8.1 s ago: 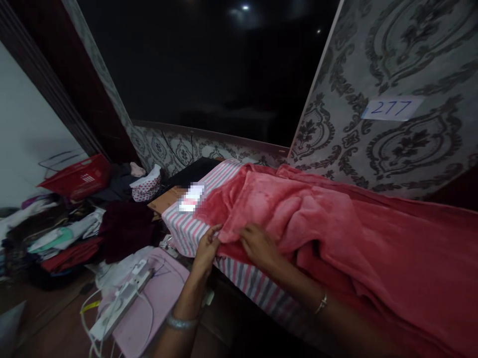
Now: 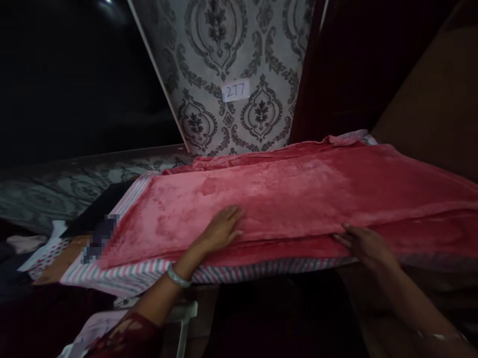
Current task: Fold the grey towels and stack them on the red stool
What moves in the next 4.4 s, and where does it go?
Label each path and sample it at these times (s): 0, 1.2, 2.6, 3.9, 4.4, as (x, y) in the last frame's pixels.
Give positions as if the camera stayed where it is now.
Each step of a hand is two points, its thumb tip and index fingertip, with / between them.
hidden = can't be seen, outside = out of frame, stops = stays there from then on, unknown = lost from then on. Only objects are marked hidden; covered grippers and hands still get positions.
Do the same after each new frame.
pink fleece cloth: (288, 199) (258, 186) hidden (253, 190) (251, 201)
left hand: (239, 230)/(241, 211) (278, 203)/(282, 190) (358, 208)/(370, 199) (367, 219)/(386, 210) (341, 208)/(348, 188)
right hand: (340, 225)/(351, 230) (365, 213)/(373, 210) unknown

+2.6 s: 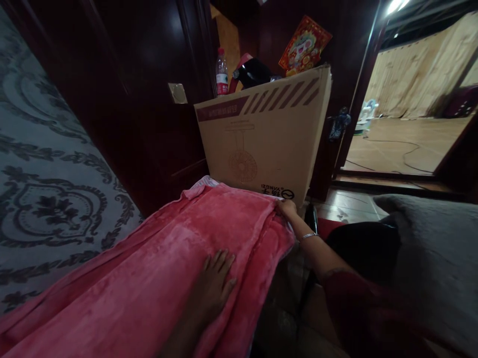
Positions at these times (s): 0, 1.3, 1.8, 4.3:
pink fleece cloth: hidden (111, 351) outside (136, 328)
left hand: (231, 279)/(234, 257) (239, 295)/(244, 269) (222, 289)/(216, 257) (113, 293)/(112, 272)

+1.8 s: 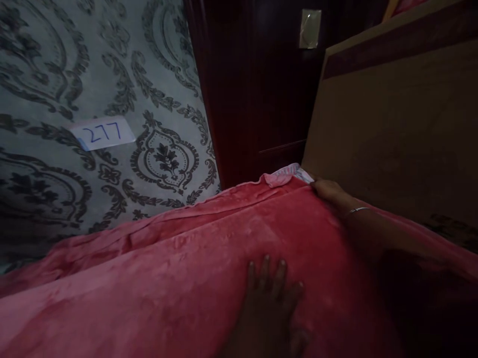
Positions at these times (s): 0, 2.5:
pink fleece cloth: (179, 303) (196, 281)
left hand: (307, 342)/(304, 285) (187, 247)/(190, 225)
right hand: (312, 184)/(309, 183) (289, 181)/(291, 173)

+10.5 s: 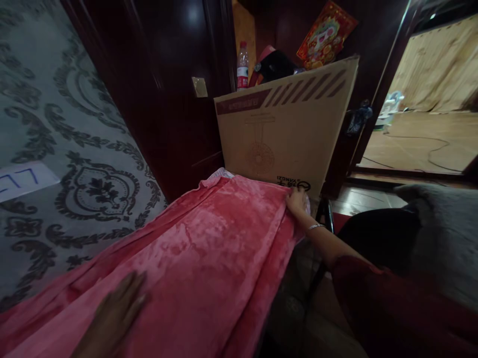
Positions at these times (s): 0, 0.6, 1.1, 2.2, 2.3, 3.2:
pink fleece cloth: (161, 288) (167, 280) (171, 282) (155, 309) (155, 308) (157, 312)
left hand: (147, 291)/(153, 272) (191, 279)/(190, 260) (191, 279)/(190, 259) (217, 315)/(223, 313) (221, 321)/(228, 314) (201, 267)/(209, 263)
right hand: (286, 194)/(290, 189) (294, 189)/(293, 186) (292, 192)/(292, 190) (293, 184)/(293, 186) (293, 189)/(293, 190) (253, 230)/(248, 218)

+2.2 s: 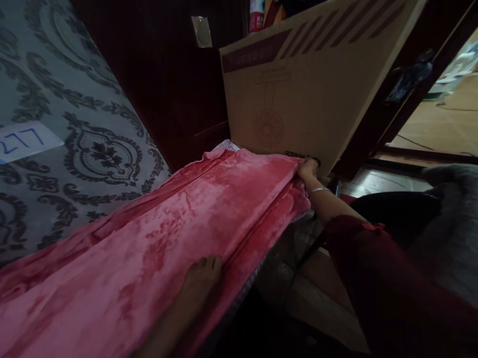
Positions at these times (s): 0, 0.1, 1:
left hand: (208, 269)/(214, 268) (211, 273)/(218, 269) (196, 231)/(204, 228)
right hand: (300, 160)/(299, 162) (299, 165)/(299, 167) (249, 203)/(247, 192)

